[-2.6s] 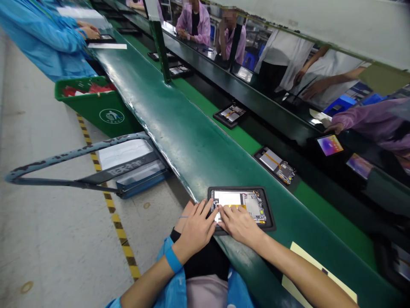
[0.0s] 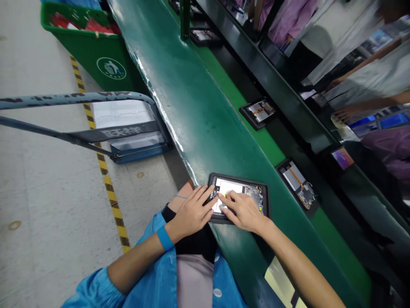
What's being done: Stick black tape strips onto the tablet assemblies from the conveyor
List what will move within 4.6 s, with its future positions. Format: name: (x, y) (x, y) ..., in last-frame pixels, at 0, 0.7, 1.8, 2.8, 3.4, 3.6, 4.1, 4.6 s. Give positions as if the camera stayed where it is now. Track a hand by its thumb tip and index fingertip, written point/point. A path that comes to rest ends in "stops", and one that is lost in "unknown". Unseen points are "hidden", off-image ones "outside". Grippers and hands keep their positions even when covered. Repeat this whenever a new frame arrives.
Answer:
small black tape strip: hidden hidden hidden (199, 206) (198, 208) (198, 210) (202, 209) (212, 207)
left hand: (210, 210)/(219, 197) (212, 209)/(220, 196) (198, 213)/(207, 196) (203, 211)/(208, 189) (204, 227)/(206, 186) (207, 227)/(207, 187) (209, 223)/(209, 189) (210, 220)/(211, 188)
right hand: (223, 209)/(217, 196) (224, 196)/(221, 197) (222, 192)/(224, 193) (213, 204)/(211, 203) (201, 207)/(201, 208) (199, 207)/(203, 211) (204, 210)/(208, 214) (211, 213)/(213, 217)

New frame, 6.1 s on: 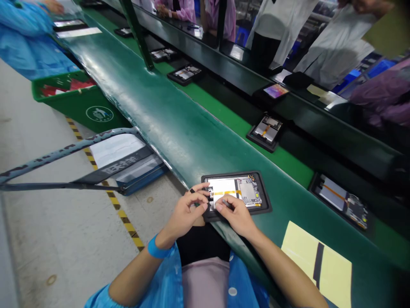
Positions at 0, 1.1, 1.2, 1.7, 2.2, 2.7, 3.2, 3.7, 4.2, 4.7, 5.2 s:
small black tape strip: (211, 203) (213, 193) stops
left hand: (208, 204)/(207, 208) (209, 194)/(210, 196) (209, 194)/(210, 196) (210, 194)/(210, 196) (210, 195)/(210, 196) (209, 194)/(209, 196) (209, 194)/(210, 196) (209, 194)/(209, 188) (209, 189)/(209, 179) (210, 191)/(208, 178) (208, 183)/(204, 169)
right hand: (215, 205)/(217, 209) (225, 199)/(223, 200) (224, 199)/(222, 200) (224, 199)/(222, 200) (224, 201)/(221, 202) (216, 209)/(212, 197) (216, 210)/(213, 199) (217, 211)/(214, 202) (218, 210)/(214, 202) (219, 209)/(215, 201) (218, 215)/(217, 205)

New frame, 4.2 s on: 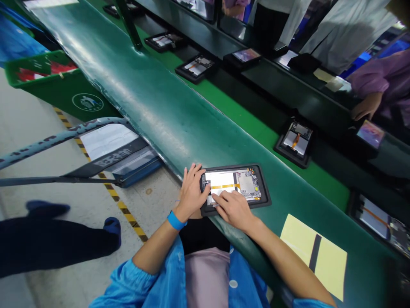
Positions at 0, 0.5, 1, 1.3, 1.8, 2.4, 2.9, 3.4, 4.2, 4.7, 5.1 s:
open tablet assembly in black frame: (234, 188) (234, 188) (233, 189) (231, 190) (262, 124) (284, 125) stops
open tablet assembly in black frame: (295, 140) (295, 140) (295, 140) (295, 140) (295, 140) (335, 152) (328, 173) (231, 182) (227, 191) (230, 190) (231, 189)
small black tape strip: hidden hidden hidden (183, 161) (180, 162) (181, 161) (182, 161) (171, 172) hidden hidden hidden
left hand: (207, 183)/(207, 172) (207, 185)/(205, 171) (205, 177)/(200, 162) (199, 164)/(195, 152) (197, 164)/(194, 153) (197, 164)/(195, 152) (197, 163)/(196, 155) (188, 174)/(188, 170) (208, 184)/(208, 182) (202, 185)/(206, 183) (208, 196)/(214, 186)
right hand: (215, 204)/(212, 196) (216, 203)/(212, 195) (216, 209)/(214, 200) (225, 214)/(230, 209) (242, 135)/(245, 132) (306, 173)/(310, 170) (270, 175)/(271, 174) (262, 174)/(264, 166) (255, 194)/(253, 188) (220, 189)/(217, 186) (220, 188)/(216, 187)

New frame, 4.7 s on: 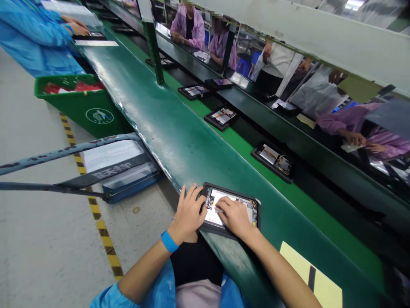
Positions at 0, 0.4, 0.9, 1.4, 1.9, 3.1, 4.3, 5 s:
left hand: (203, 204)/(206, 202) (208, 215)/(214, 206) (209, 218)/(214, 206) stops
right hand: (219, 210)/(216, 207) (219, 209)/(215, 207) (220, 210)/(215, 208) (220, 210)/(214, 209) (220, 209)/(214, 207) (217, 211)/(213, 206) (217, 220)/(214, 206) (216, 220)/(215, 209)

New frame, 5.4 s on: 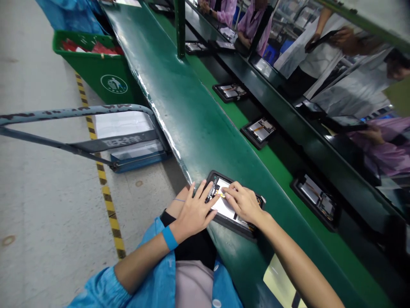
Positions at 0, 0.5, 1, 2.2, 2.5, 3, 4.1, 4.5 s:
left hand: (217, 211)/(220, 195) (218, 211)/(220, 195) (218, 210)/(220, 194) (217, 211)/(219, 195) (218, 211)/(219, 195) (208, 214)/(214, 200) (196, 222)/(212, 188) (199, 208)/(211, 189)
right hand: (227, 195)/(221, 191) (219, 192)/(220, 193) (219, 191)/(222, 192) (220, 190)/(222, 192) (220, 190)/(222, 193) (223, 186)/(224, 188) (204, 209)/(206, 214) (217, 197)/(217, 201)

